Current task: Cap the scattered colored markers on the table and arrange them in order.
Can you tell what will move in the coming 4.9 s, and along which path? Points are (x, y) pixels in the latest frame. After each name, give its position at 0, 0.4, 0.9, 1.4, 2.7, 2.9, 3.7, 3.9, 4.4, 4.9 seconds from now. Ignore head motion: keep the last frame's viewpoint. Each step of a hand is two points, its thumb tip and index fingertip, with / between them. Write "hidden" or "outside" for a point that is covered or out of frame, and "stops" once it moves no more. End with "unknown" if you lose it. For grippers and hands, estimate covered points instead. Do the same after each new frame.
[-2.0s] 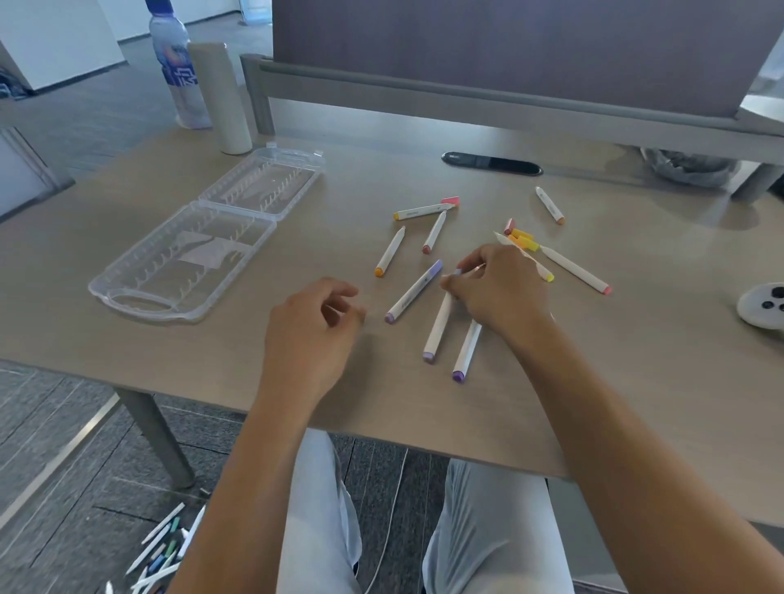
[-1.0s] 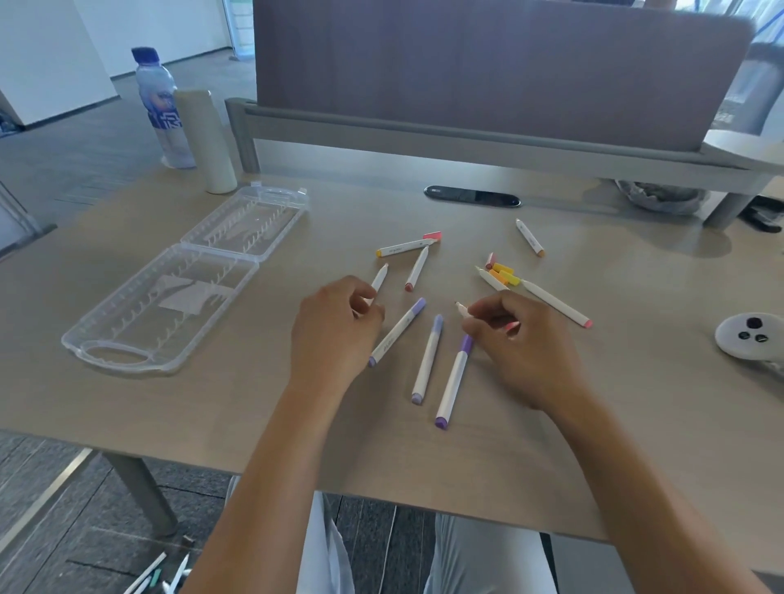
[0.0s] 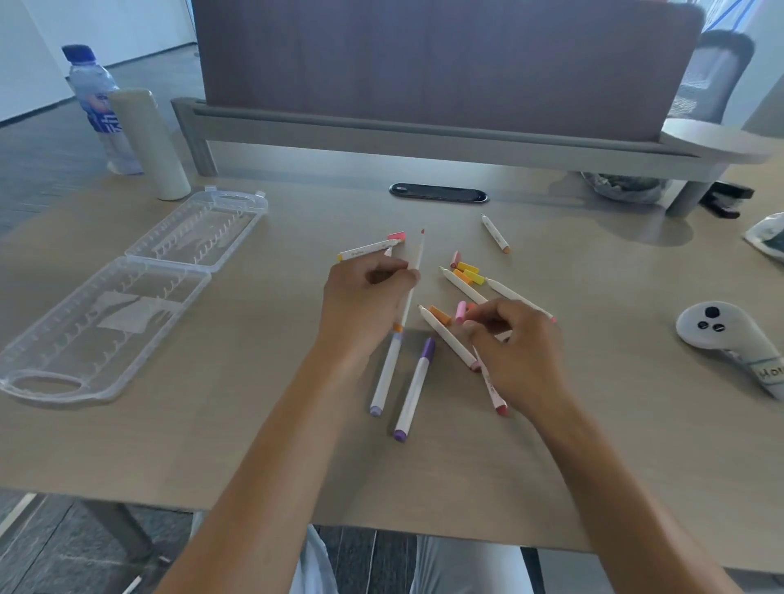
white marker with orange end: (410, 282) (435, 293) (406, 280) (412, 287) (449, 300) (442, 298) (430, 275) (431, 281) (473, 325) (451, 356)
orange marker cap: (462, 276) (462, 276) (462, 276) (462, 276) (462, 276) (462, 276) (453, 273) (454, 260) (499, 269) (471, 298)
ochre marker cap: (440, 316) (440, 316) (433, 311) hidden (509, 343) (506, 342) (495, 338) stops
left hand: (412, 273)/(418, 269) (434, 281)/(438, 282) (404, 273)/(408, 269) (408, 278)/(412, 274) (440, 298)/(446, 294) (433, 291)/(438, 289) (425, 271)/(428, 270) (427, 275)/(430, 273) (469, 330)/(483, 324) (443, 356)/(455, 350)
right hand: (469, 319)/(462, 320) (481, 314)/(472, 309) (438, 306)/(440, 307) (463, 295)/(461, 293) (510, 323)/(507, 323) (508, 320)/(506, 315) (460, 272)/(456, 273) (456, 260)/(457, 260) (508, 256)/(497, 249) (479, 295)/(471, 283)

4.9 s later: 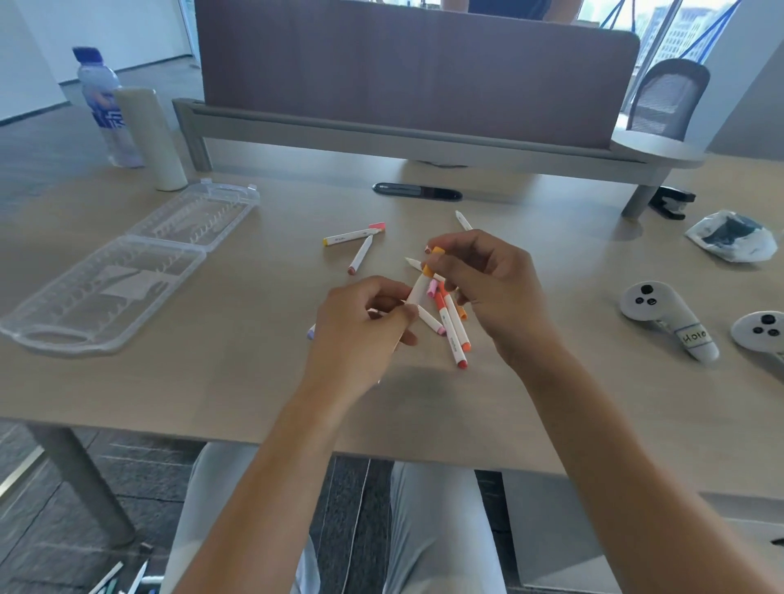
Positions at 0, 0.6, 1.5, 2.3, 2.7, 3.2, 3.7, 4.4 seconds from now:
white marker with orange end: (412, 301) (350, 296) hidden hidden hidden hidden (311, 306) (311, 306)
orange marker cap: (432, 261) (373, 253) hidden hidden hidden hidden hidden (336, 279)
white marker with dusty rose end: (360, 255) (360, 255) (360, 255) (382, 240) (392, 241) (382, 229) (390, 271) (437, 327)
dusty rose marker cap: (429, 245) (429, 245) (429, 245) (429, 245) (428, 245) (422, 226) (425, 254) (466, 300)
left hand: (407, 306)/(417, 300) (348, 295)/(353, 286) (342, 254)/(339, 249) (375, 242)/(377, 240) (387, 234)/(392, 231) (374, 230)/(383, 225) (379, 274)/(392, 268) (434, 331)/(451, 328)
right hand: (438, 257)/(432, 248) (376, 249)/(372, 240) (411, 252)/(400, 260) (454, 241)/(443, 247) (427, 245)/(432, 234) (415, 235)/(422, 223) (442, 258)/(428, 247) (477, 296)/(471, 276)

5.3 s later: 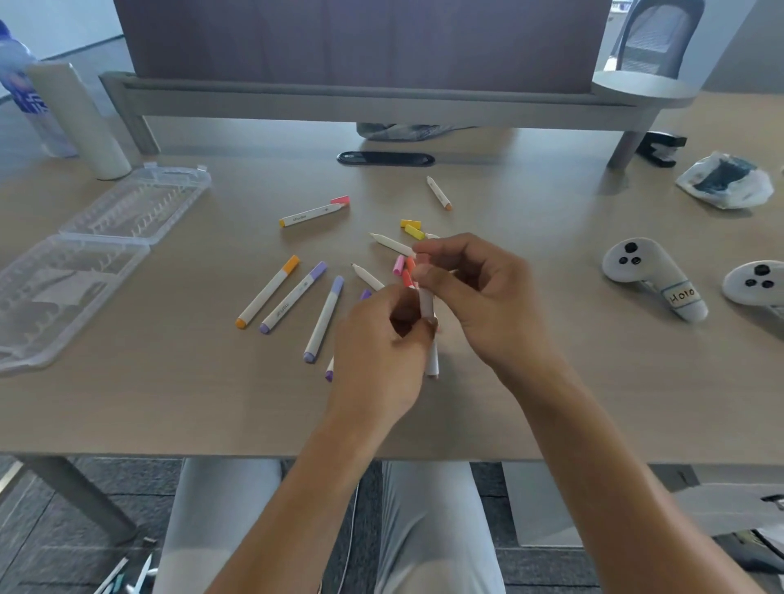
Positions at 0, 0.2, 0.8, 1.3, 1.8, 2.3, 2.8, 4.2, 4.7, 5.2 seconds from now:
white marker with dusty rose end: (429, 323) (422, 320) (446, 316) (448, 328) stops
dusty rose marker cap: (423, 260) (422, 261) (457, 260) (442, 287) stops
white marker with pink end: (371, 279) (371, 279) (386, 291) (396, 300) (392, 269) (364, 238) (341, 252) (384, 297) (451, 295) (469, 331)
pink marker cap: (399, 265) (399, 265) (399, 265) (399, 265) (399, 265) (399, 265) (398, 257) (411, 233) (469, 240) (454, 291)
left hand: (427, 312)/(433, 311) (420, 313)/(433, 311) (416, 289)/(413, 291) (400, 263)/(375, 255) (400, 264)/(383, 263) (360, 246)/(364, 236) (341, 246)/(344, 231) (381, 284)/(398, 271) (413, 274)/(426, 276) (396, 264)/(412, 262)
right hand: (422, 272)/(418, 250) (422, 273)/(418, 254) (457, 262)/(454, 252) (458, 272)/(461, 263) (459, 268)/(460, 269) (423, 268)/(425, 259) (383, 262)/(396, 257) (408, 238)/(412, 226) (463, 242)/(467, 238) (462, 274)/(464, 272)

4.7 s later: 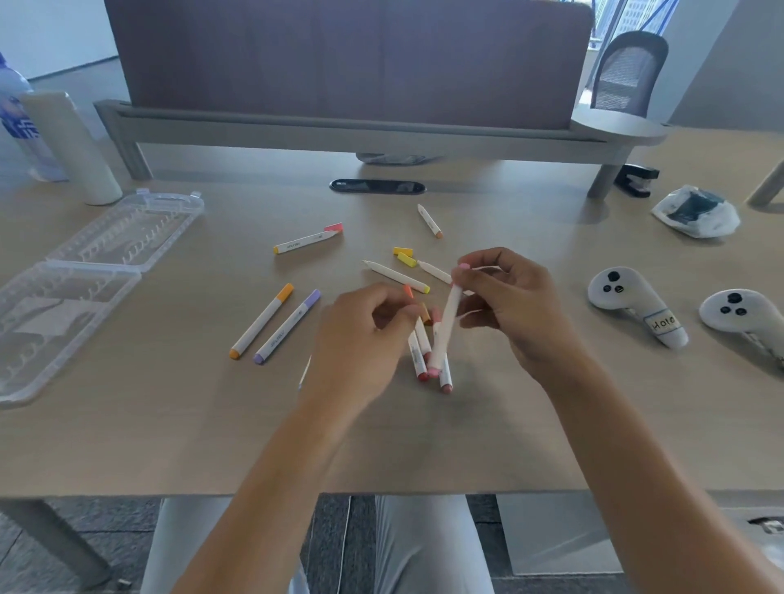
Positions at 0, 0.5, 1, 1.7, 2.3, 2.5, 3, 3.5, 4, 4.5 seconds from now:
white marker with pink end: (446, 326) (463, 359) stops
pink marker cap: (462, 272) (447, 318) stops
white marker with lemon yellow end: (397, 276) (397, 276) (404, 282) (384, 269) (369, 235) (358, 251) (346, 262) (376, 312) (367, 328) (424, 344)
lemon yellow marker cap: (407, 260) (407, 260) (407, 260) (407, 260) (407, 260) (404, 258) (387, 241) (409, 245) (379, 269) (443, 286)
left hand: (409, 305)/(421, 307) (392, 294)/(407, 293) (390, 270)/(407, 260) (393, 261)/(377, 262) (361, 234)/(365, 243) (348, 239)/(355, 250) (332, 250)/(342, 248) (368, 308)/(382, 307) (359, 323)/(378, 324) (421, 344)/(436, 338)
right hand: (456, 273)/(459, 270) (454, 302)/(456, 300) (449, 268)/(442, 266) (442, 272)/(434, 275) (420, 260)/(419, 256) (407, 256)/(412, 250) (388, 237)/(381, 233) (420, 237)/(409, 231) (390, 258)/(377, 250) (450, 297)/(440, 279)

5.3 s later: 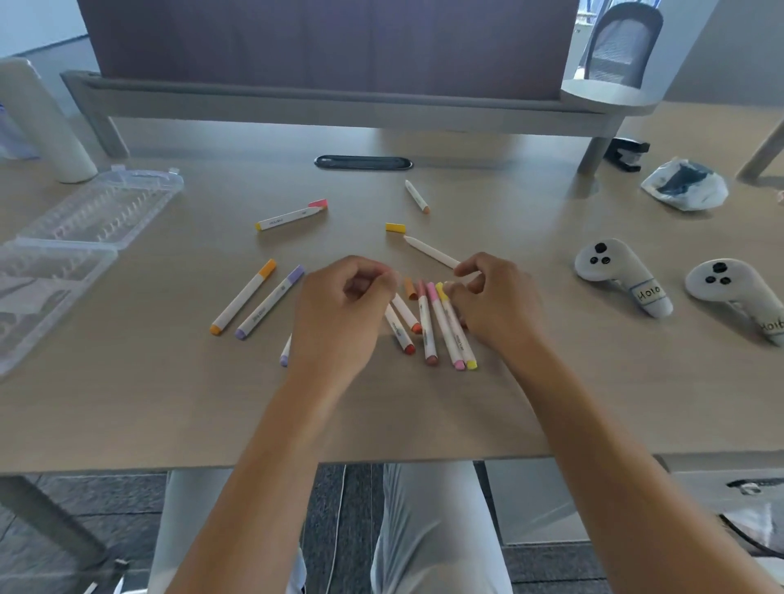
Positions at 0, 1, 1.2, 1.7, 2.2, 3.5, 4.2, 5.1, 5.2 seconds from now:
white marker with lemon yellow end: (458, 332) (392, 345) stops
lemon yellow marker cap: (442, 291) (397, 300) stops
white marker with ochre end: (416, 196) (416, 196) (416, 196) (421, 198) (428, 195) (309, 254) (342, 270) (320, 302) (323, 306)
ochre marker cap: (410, 289) (410, 289) (410, 289) (410, 289) (410, 289) (373, 281) (381, 224) (346, 245) (349, 249)
left hand: (390, 272)/(399, 276) (350, 242)/(357, 239) (359, 219)/(363, 217) (421, 189)/(413, 187) (421, 202)/(420, 200) (302, 258)/(310, 256) (337, 282)/(337, 284) (321, 303)/(334, 305) (325, 304)/(338, 306)
right hand: (449, 279)/(457, 273) (415, 262)/(418, 255) (424, 242)/(426, 237) (461, 231)/(459, 228) (464, 229)/(463, 234) (361, 285)/(369, 269) (374, 241)/(372, 215) (351, 246)/(350, 233) (353, 253)/(352, 240)

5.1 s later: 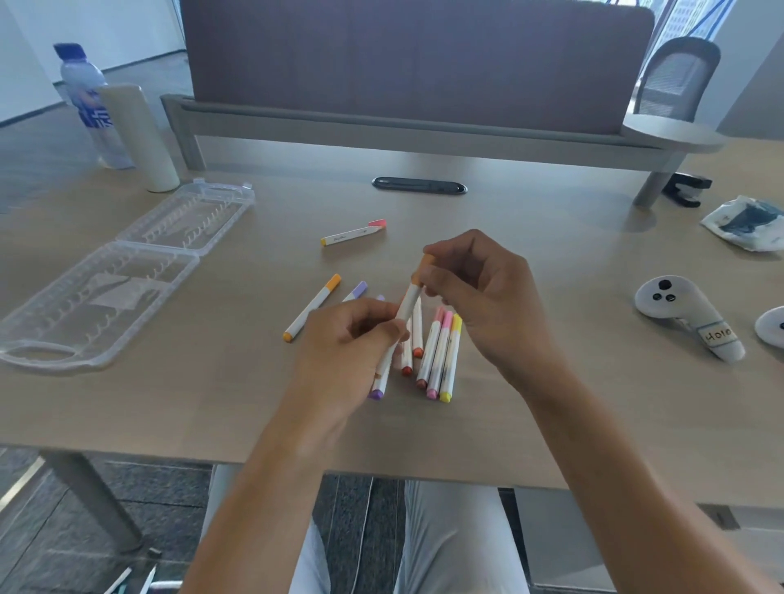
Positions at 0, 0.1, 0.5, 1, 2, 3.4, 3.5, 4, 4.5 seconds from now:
white marker with ochre end: (399, 321) (401, 324) (461, 325) (466, 372) stops
ochre marker cap: (423, 268) (426, 272) (482, 267) (466, 328) stops
white marker with golden yellow end: (350, 234) (350, 234) (350, 234) (350, 234) (354, 232) (397, 222) (399, 220) (419, 243) (416, 305)
golden yellow marker cap: (451, 250) (451, 250) (451, 250) (451, 250) hidden (446, 248) (444, 238) (470, 225) (446, 264)
left hand: (397, 321)/(413, 325) (401, 323)/(416, 326) (442, 310)/(438, 298) (421, 298)/(423, 293) (360, 236)/(354, 222) (393, 220)/(399, 222) (393, 218)/(401, 220) (413, 250)/(419, 251) (408, 309)/(417, 311)
right hand: (430, 270)/(429, 258) (432, 276)/(431, 264) (480, 271)/(482, 264) (471, 311)/(479, 308) (409, 246)/(408, 245) (446, 249)/(448, 247) (444, 241)/(446, 239) (477, 223)/(465, 212) (453, 262)/(445, 250)

